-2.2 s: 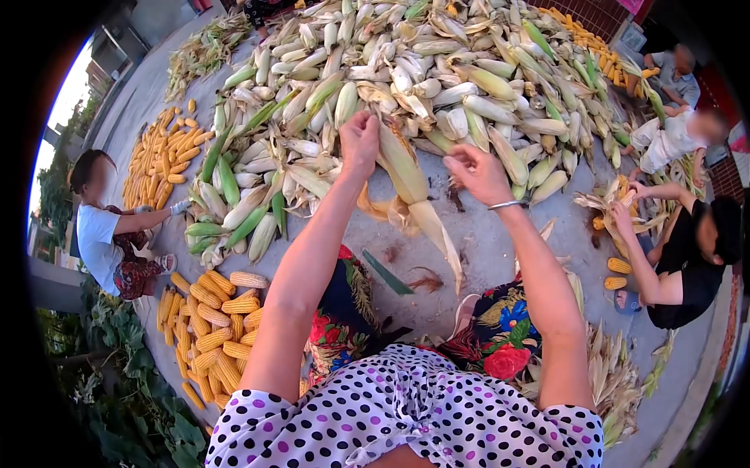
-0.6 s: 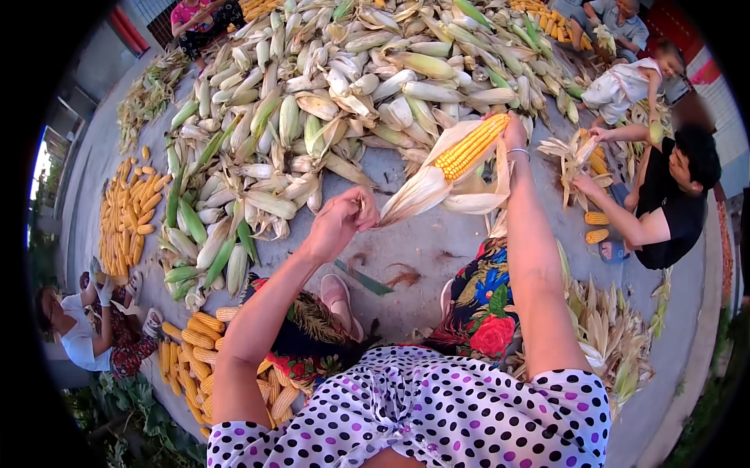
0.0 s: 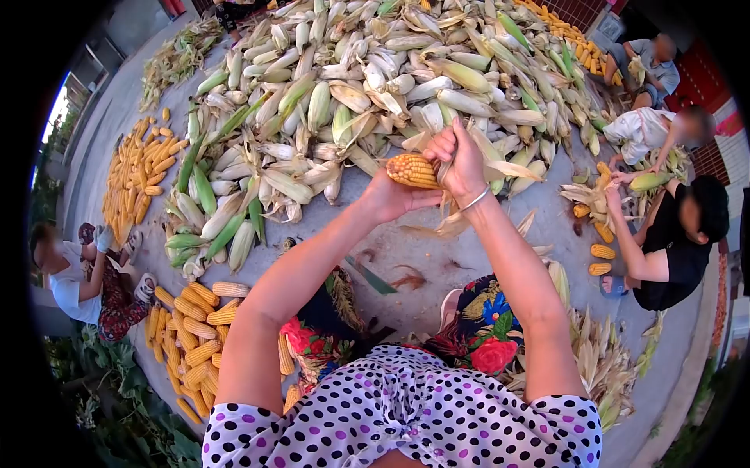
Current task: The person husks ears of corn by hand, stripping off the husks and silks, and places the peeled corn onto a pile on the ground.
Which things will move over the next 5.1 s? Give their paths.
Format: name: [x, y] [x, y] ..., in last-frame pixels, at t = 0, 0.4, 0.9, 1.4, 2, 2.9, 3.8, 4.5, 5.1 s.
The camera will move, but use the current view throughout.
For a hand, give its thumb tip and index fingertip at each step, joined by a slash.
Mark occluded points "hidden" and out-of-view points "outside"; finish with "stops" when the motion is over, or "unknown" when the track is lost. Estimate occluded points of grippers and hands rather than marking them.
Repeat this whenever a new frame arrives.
ear of corn with pale dry husk: [416, 171] [424, 197] [396, 184] [404, 190] [422, 203] [421, 204] [433, 198] [438, 191] [424, 199]
bunch of dry tan corn husks: hidden hidden hidden hidden [437, 119] [465, 113] [509, 108] [534, 102] [485, 151]
left hand: [406, 155]/[434, 162] [430, 193]/[434, 187] [389, 167]/[401, 171] [412, 185]/[400, 158] [427, 229]/[413, 171] [415, 240]/[412, 203] [445, 227]/[443, 204] [449, 213]/[453, 202] [427, 227]/[428, 202]
right hand: [460, 117]/[452, 138] [497, 111]/[496, 133] [523, 113]/[498, 120] [425, 152]/[412, 156] [430, 138]/[424, 135] [440, 139]/[427, 144] [494, 105]/[479, 113] [503, 90]/[484, 103] [491, 165]/[495, 158]

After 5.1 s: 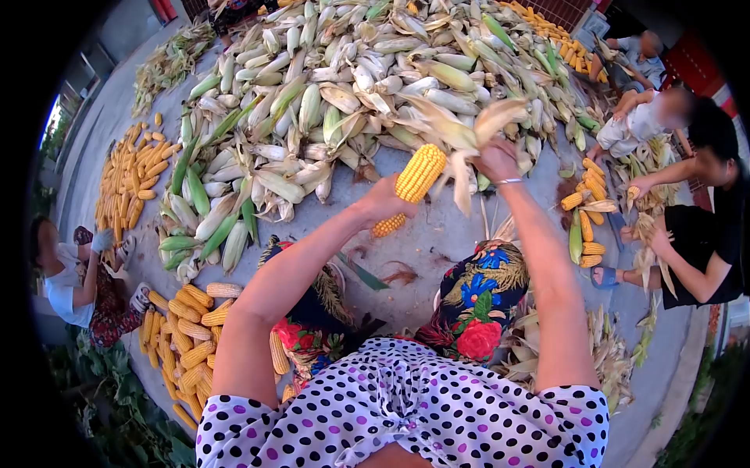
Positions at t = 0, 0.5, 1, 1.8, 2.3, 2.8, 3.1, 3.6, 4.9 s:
ear of corn with pale dry husk: [411, 187] [336, 150] [195, 301] hidden hidden hidden hidden hidden hidden
ear of corn with light green husk: [332, 126] [332, 126] [332, 126] [332, 126] [332, 122] [384, 144] [425, 140] [417, 152] [405, 127]
bunch of dry tan corn husks: [465, 135] [549, 353] [537, 354] hidden hidden hidden hidden hidden hidden
left hand: [415, 213]/[416, 190] [351, 156]/[352, 158] [210, 303]/[204, 294] [307, 150]/[304, 151] [341, 137]/[322, 138] [395, 162]/[391, 157] [404, 144]/[404, 138] [391, 101]/[398, 106] [364, 111]/[375, 103]
right hand: [475, 155]/[479, 149] [567, 311]/[573, 310] [514, 239]/[523, 241] [420, 213]/[422, 204] [428, 187]/[429, 180] [408, 155]/[412, 155] [419, 158]/[424, 143] [418, 186]/[427, 143] [395, 131]/[413, 111]

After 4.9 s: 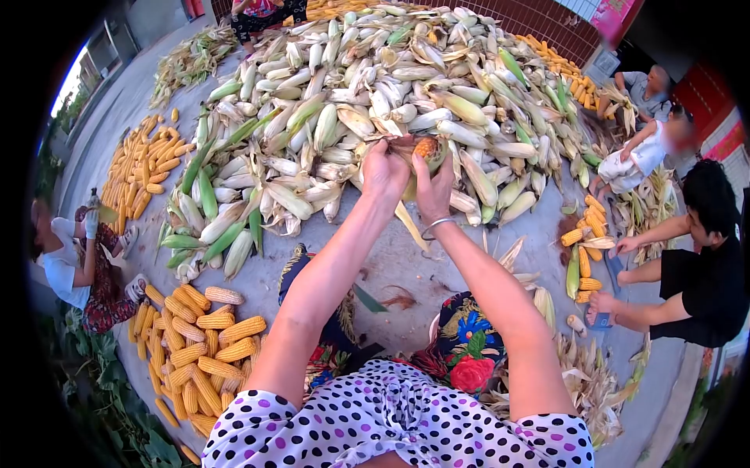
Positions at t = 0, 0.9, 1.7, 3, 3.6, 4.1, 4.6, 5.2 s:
ear of corn with light green husk: [422, 158] [493, 191] [443, 185] [383, 203] [383, 217] [399, 236] stops
bunch of light green corn husks: hidden hidden hidden [385, 112] [413, 149] [428, 155] [441, 139] [433, 132]
left hand: [385, 138]/[395, 132] [419, 218]/[416, 228] [416, 189]/[437, 215] [397, 193]/[400, 190] [401, 201]/[399, 209] [418, 232]/[404, 218] [424, 241]/[421, 220] [423, 244]/[423, 223]
right hand: [413, 161]/[431, 143] [524, 160]/[521, 165] [470, 143]/[448, 158] [387, 225]/[401, 237] [471, 146]/[448, 151] [403, 185]/[404, 187] [422, 164]/[416, 166] [428, 154]/[428, 158]

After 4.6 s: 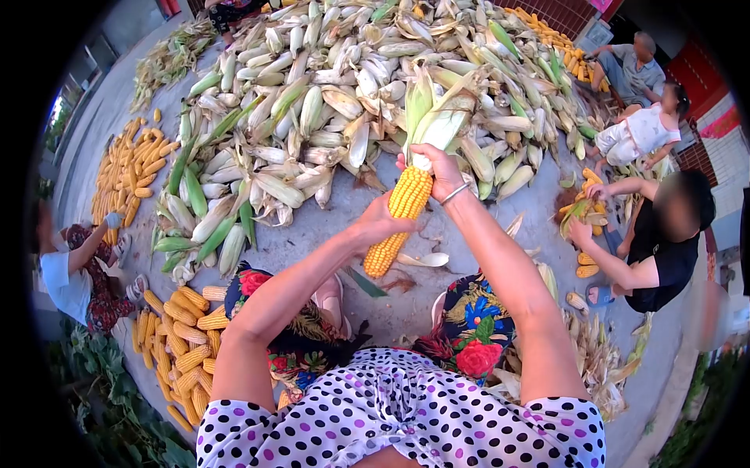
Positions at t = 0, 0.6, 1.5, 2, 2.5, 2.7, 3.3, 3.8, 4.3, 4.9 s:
ear of corn with light green husk: [397, 220] [397, 219] [384, 217] [414, 215] [358, 169] [354, 165] [358, 162] [352, 164] [337, 158] [173, 332]
bunch of light green corn husks: [434, 119] [425, 111] [430, 107] [446, 84] [487, 194] [540, 318] [516, 351] hidden hidden hidden
left hand: [420, 228]/[416, 205] [419, 232]/[418, 209] [405, 235]/[408, 212] [425, 208]/[437, 202] [352, 140]/[369, 151] [339, 132]/[364, 143] [345, 132]/[366, 139] [334, 133]/[363, 142] [324, 124]/[347, 136] [183, 335]/[178, 345]
right hand: [414, 145]/[407, 147] [420, 135]/[420, 139] [433, 123]/[427, 142] [451, 88]/[445, 113] [497, 225]/[507, 220] [532, 290]/[537, 280] [372, 186]/[386, 194] [383, 176]/[389, 182] [405, 180]/[417, 186] [457, 226]/[464, 229]

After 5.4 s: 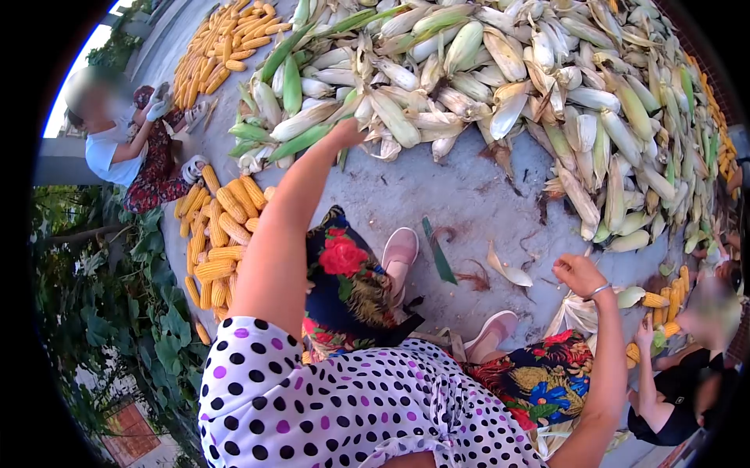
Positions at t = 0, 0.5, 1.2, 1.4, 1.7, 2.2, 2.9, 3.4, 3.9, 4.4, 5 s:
ear of corn with cream husk: [395, 117] [388, 109] [587, 189] [595, 214] [605, 235] [601, 214] [636, 270] [628, 282] [566, 277] [531, 264] [541, 292]
left hand: [364, 136]/[354, 130] [406, 125]/[387, 122] [577, 159]/[581, 148] [593, 147]/[600, 153] [612, 149]/[612, 154] [612, 157]/[625, 162] [589, 283]/[580, 297] [589, 250]/[582, 295] [597, 209]/[600, 244] [577, 263]/[558, 254] [566, 315]/[561, 291]
right hand: [556, 270]/[559, 269] [566, 253]/[568, 250] [575, 231]/[583, 201] [576, 265]/[593, 224] [583, 293]/[606, 243] [583, 264]/[617, 222] [673, 226]/[670, 226] [687, 247]/[666, 244] [640, 252]/[614, 281] [678, 231]/[646, 208] [614, 229]/[601, 218]

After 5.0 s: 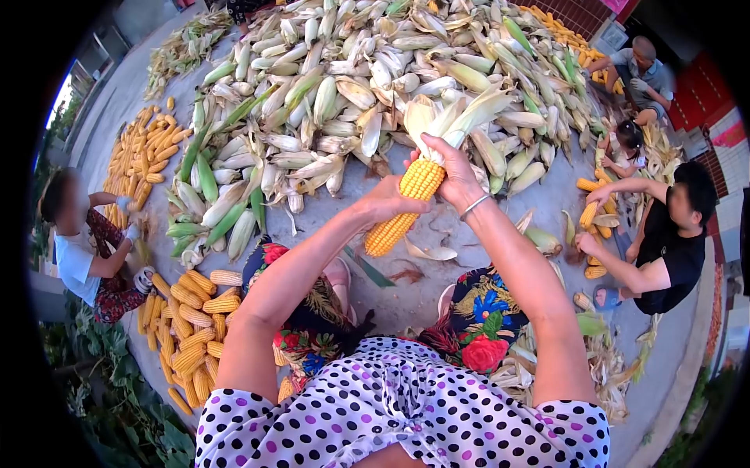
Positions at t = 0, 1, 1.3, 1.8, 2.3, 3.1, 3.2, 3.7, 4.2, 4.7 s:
ear of corn with cream husk: [404, 206] [424, 206] [423, 201] [427, 203] [444, 207] [382, 131] [379, 128] [329, 129] [244, 309] [234, 315]
bunch of cream corn husks: [448, 121] [456, 95] [470, 92] [468, 97] [490, 89] hidden hidden hidden hidden hidden
left hand: [431, 208]/[422, 200] [444, 194]/[443, 194] [438, 197]/[445, 195] [450, 203]/[444, 195] [447, 180]/[466, 190] [362, 112]/[380, 110] [358, 110]/[377, 108] [337, 109]/[331, 105] [252, 311]/[242, 294] [274, 283]/[270, 268]
right hand: [425, 137]/[420, 141] [447, 111]/[440, 123] [463, 107]/[460, 124] [460, 108]/[451, 120] [482, 96]/[484, 108] [435, 130]/[416, 149] [432, 135]/[420, 158] [442, 136]/[438, 151] [455, 196]/[462, 206] [447, 204]/[449, 209]

